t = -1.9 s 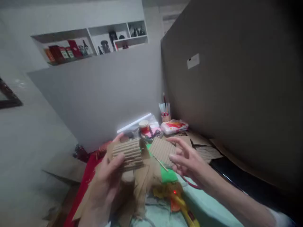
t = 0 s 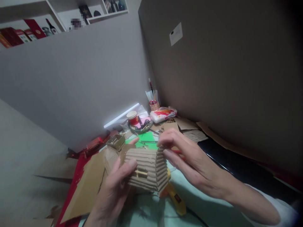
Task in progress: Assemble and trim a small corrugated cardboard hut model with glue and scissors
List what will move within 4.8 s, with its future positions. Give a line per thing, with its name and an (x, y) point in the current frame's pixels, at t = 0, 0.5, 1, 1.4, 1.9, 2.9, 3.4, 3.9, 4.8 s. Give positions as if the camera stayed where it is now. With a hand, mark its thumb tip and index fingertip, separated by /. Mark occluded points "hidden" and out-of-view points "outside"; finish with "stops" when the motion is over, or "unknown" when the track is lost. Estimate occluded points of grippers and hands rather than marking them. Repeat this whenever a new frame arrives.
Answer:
corrugated cardboard hut body: (142, 169) (142, 163) (138, 160) (136, 159) (136, 160) (153, 147) (154, 150) (154, 151) (157, 167)
flat corrugated cardboard roof piece: (162, 170) (161, 162) (156, 150) (156, 148) (154, 139) (151, 125) (154, 126) (154, 126) (159, 134)
right hand: (164, 149)/(159, 153) (163, 150)/(154, 143) (158, 156)/(148, 140) (156, 162)/(148, 132) (148, 177)/(140, 143) (159, 148)/(148, 136) (160, 151)/(149, 136) (160, 154)/(149, 135) (167, 162)/(152, 141)

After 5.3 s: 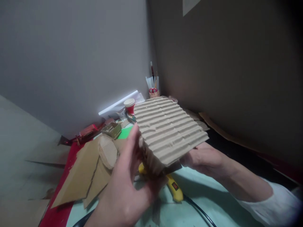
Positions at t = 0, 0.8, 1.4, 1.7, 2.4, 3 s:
corrugated cardboard hut body: (156, 165) (158, 161) (153, 161) (155, 160) (155, 154) (148, 158)
flat corrugated cardboard roof piece: (168, 129) (161, 128) (148, 132) (148, 131) (151, 127) (146, 130)
right hand: (180, 159)/(151, 129) (169, 160)/(151, 123) (167, 157)/(148, 121) (168, 157)/(151, 123) (163, 158)/(153, 123) (156, 158)/(151, 124)

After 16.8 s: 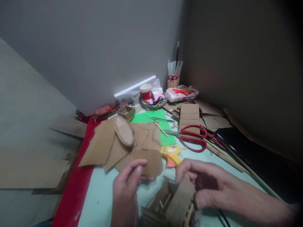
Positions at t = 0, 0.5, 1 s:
corrugated cardboard hut body: (170, 205) (169, 204) (156, 199)
flat corrugated cardboard roof piece: (148, 163) (158, 163) (158, 163)
left hand: (145, 164)/(145, 163) (164, 187)/(161, 171) (154, 182)/(160, 174)
right hand: (187, 208)/(178, 189) (168, 188)/(162, 160) (174, 168)/(171, 164)

